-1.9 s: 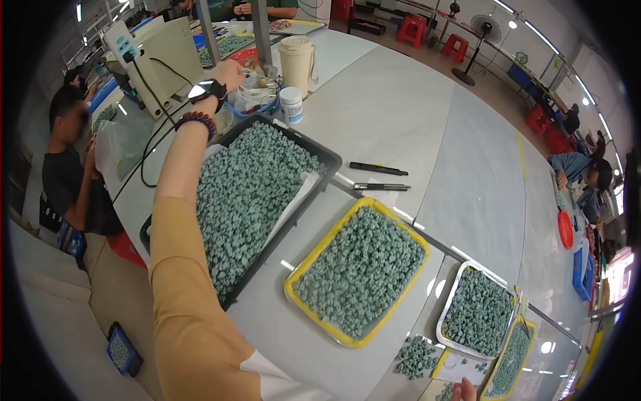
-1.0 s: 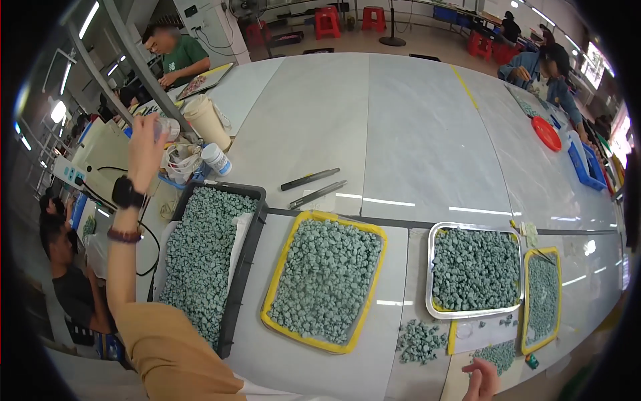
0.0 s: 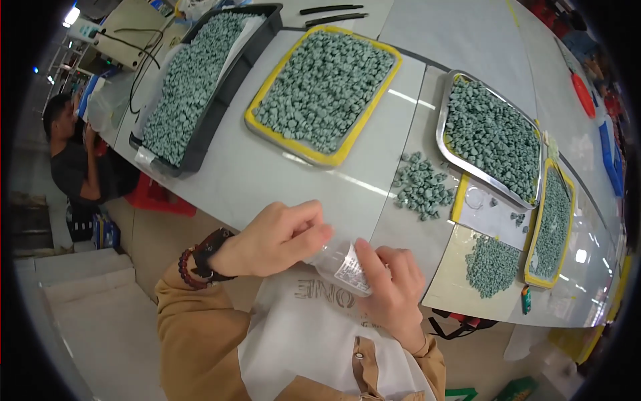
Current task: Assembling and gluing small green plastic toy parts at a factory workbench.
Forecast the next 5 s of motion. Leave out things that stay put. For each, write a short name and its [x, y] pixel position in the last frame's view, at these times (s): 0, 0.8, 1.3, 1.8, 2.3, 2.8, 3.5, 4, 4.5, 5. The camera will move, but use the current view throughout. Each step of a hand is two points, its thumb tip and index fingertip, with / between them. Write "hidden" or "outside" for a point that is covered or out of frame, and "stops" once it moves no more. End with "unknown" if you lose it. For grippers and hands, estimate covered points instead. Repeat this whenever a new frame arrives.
clear plastic tablet bottle with label: [345, 268] [367, 263] [373, 255] [375, 252] [387, 252] [381, 250] [387, 258] [391, 257] [467, 237] [415, 280]
clear bottle cap with white liner: hidden [331, 236] [335, 237] [338, 234] [331, 232] [333, 226] [335, 226] [335, 226] [331, 283] outside
left hand: [329, 233]/[315, 231] [331, 230]/[345, 236] [332, 212]/[355, 230] [336, 208]/[353, 229] [323, 197]/[361, 229] [328, 211]/[362, 212] [315, 196]/[364, 224] [316, 194]/[362, 222] unknown
right hand: [367, 277]/[362, 243] [349, 293]/[381, 254] [371, 286]/[378, 266] [377, 281]/[379, 279] [388, 276]/[402, 285] [372, 275]/[409, 263] [377, 282]/[411, 273] [379, 288]/[426, 271] [441, 264]/[489, 243] [390, 297]/[445, 285]

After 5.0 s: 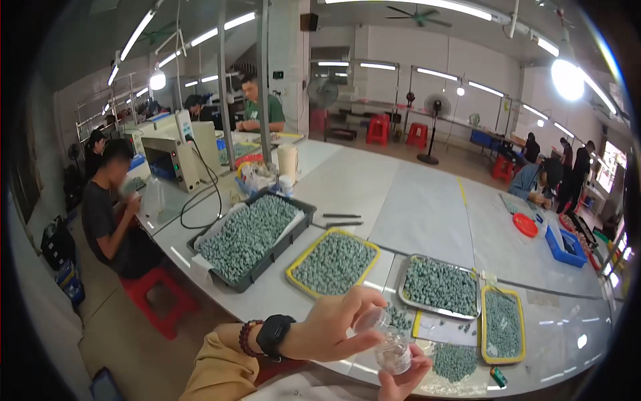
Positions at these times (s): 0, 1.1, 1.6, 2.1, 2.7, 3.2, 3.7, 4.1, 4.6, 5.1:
clear plastic tablet bottle with label: [393, 353] [357, 342] [339, 319] [263, 155] [256, 177] hidden hidden hidden hidden hidden
clear bottle cap with white liner: [370, 322] [340, 328] [317, 300] [255, 145] hidden hidden hidden hidden hidden hidden
green plastic toy part: hidden hidden hidden hidden hidden hidden hidden hidden [324, 286] [332, 297]
left hand: [375, 346]/[379, 308] [352, 333]/[350, 313] [325, 311]/[329, 289] [258, 145]/[257, 139] [255, 173]/[252, 169] [265, 158]/[264, 157] [302, 305]/[307, 292] [317, 286]/[319, 280] [324, 290]/[327, 281] [369, 312]/[384, 304]
right hand: [378, 367]/[413, 353] [346, 368]/[376, 341] [338, 343]/[346, 326] [383, 317]/[404, 305] [396, 315]/[412, 305] [401, 318]/[409, 311] [413, 354]/[413, 353] [433, 371]/[436, 371] [447, 370]/[443, 371] [468, 385]/[471, 379]

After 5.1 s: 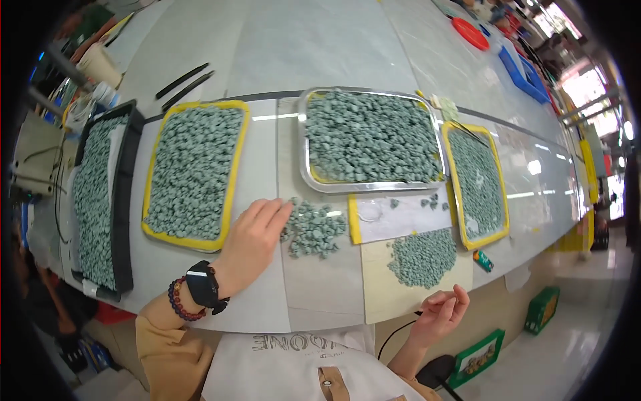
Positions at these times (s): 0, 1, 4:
green plastic toy part: [204, 244] [247, 277] [299, 284]
white glue bottle with yellow nozzle: hidden [526, 235] [331, 303]
left hand: [272, 226]/[288, 207] [246, 283]/[251, 270] [289, 294]/[298, 274]
right hand: [453, 300]/[455, 287] [518, 228]/[522, 234] [353, 324]/[328, 294]

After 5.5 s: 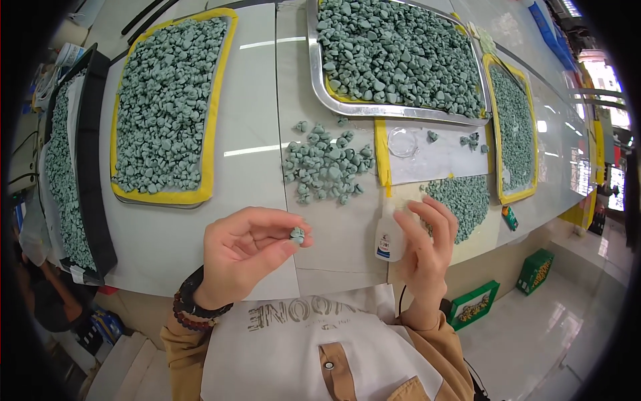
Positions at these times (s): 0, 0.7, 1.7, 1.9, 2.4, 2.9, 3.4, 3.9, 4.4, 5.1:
green plastic toy part: [297, 236] [288, 257] [378, 291] [383, 292] [354, 273] [351, 278] [352, 262] [352, 254] stops
tiny green plastic piece: hidden hidden [415, 279] [401, 274] [384, 258] [369, 244] [376, 267] [360, 254] hidden hidden
left hand: [286, 248]/[296, 222] [275, 261]/[285, 241] [359, 300]/[377, 277] [365, 299]/[385, 270] [339, 279]/[359, 240] [336, 283]/[359, 244] [339, 274]/[358, 245] [339, 270]/[356, 243] [339, 267]/[354, 240] [332, 260]/[347, 245]
right hand: [410, 232]/[405, 219] [451, 219]/[454, 212] [406, 277]/[412, 269] [400, 275]/[410, 266] [373, 260]/[367, 237] [372, 246]/[376, 232] [375, 268]/[382, 257] [375, 259]/[368, 254] [367, 260]/[363, 248] [362, 259]/[366, 249]

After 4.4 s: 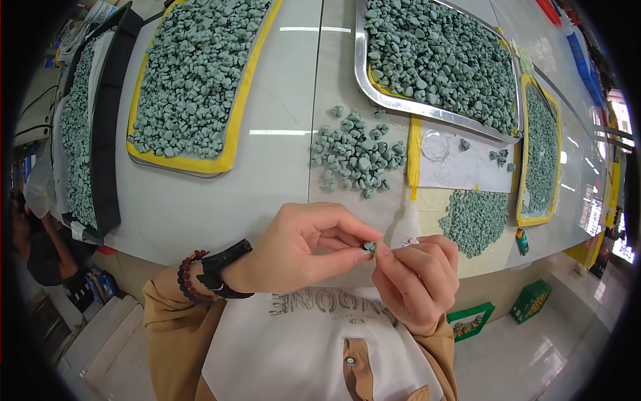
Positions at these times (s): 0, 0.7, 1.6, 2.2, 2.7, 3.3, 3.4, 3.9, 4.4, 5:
left hand: [355, 262]/[375, 237] [349, 253]/[369, 240] [346, 248]/[367, 234] [348, 245]/[369, 237] [348, 243]/[367, 238] [350, 260]/[370, 248] [348, 263]/[371, 249] [352, 250]/[372, 233] [347, 251]/[368, 236] [268, 144]/[282, 120]
right hand: [383, 259]/[384, 246] [379, 257]/[387, 247] [370, 254]/[380, 243] [375, 253]/[384, 240] [375, 252]/[381, 239] [369, 269]/[382, 264] [371, 271]/[384, 266] [385, 278]/[395, 276] [411, 266]/[424, 261] [384, 257]/[393, 216]

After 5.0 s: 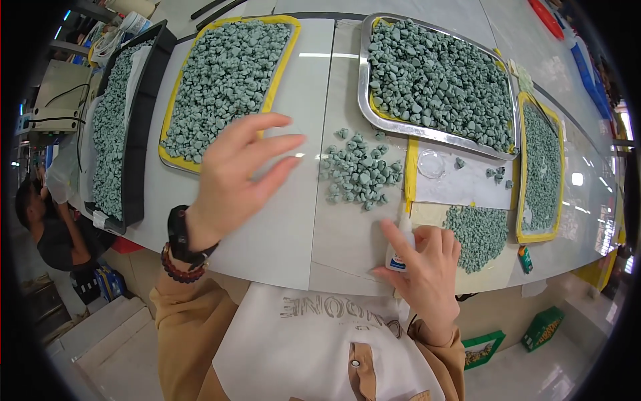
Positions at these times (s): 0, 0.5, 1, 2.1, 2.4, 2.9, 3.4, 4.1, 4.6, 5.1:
white glue bottle with yellow nozzle: [401, 248] [430, 278] [452, 307] [427, 244] [424, 240] [490, 258] [404, 248] [410, 240] stops
green plastic toy part: hidden hidden [366, 245] hidden hidden hidden hidden [376, 241] [400, 155] [403, 150]
left hand: [285, 157]/[297, 137] [334, 132]/[340, 125] [351, 239]/[379, 235] [351, 255]/[367, 250] [352, 253]/[369, 247] [352, 252]/[369, 250] [350, 248]/[366, 244] [367, 246]/[390, 235] [389, 173]/[407, 164] [391, 165]/[410, 150]
right hand: [385, 268]/[393, 228] [392, 273]/[428, 254] [424, 289]/[468, 276] [423, 228]/[429, 223] [421, 217]/[430, 214] [486, 229]/[500, 233] [422, 242]/[410, 226] [519, 214]/[531, 195] [514, 197]/[517, 179] [517, 186]/[521, 176]

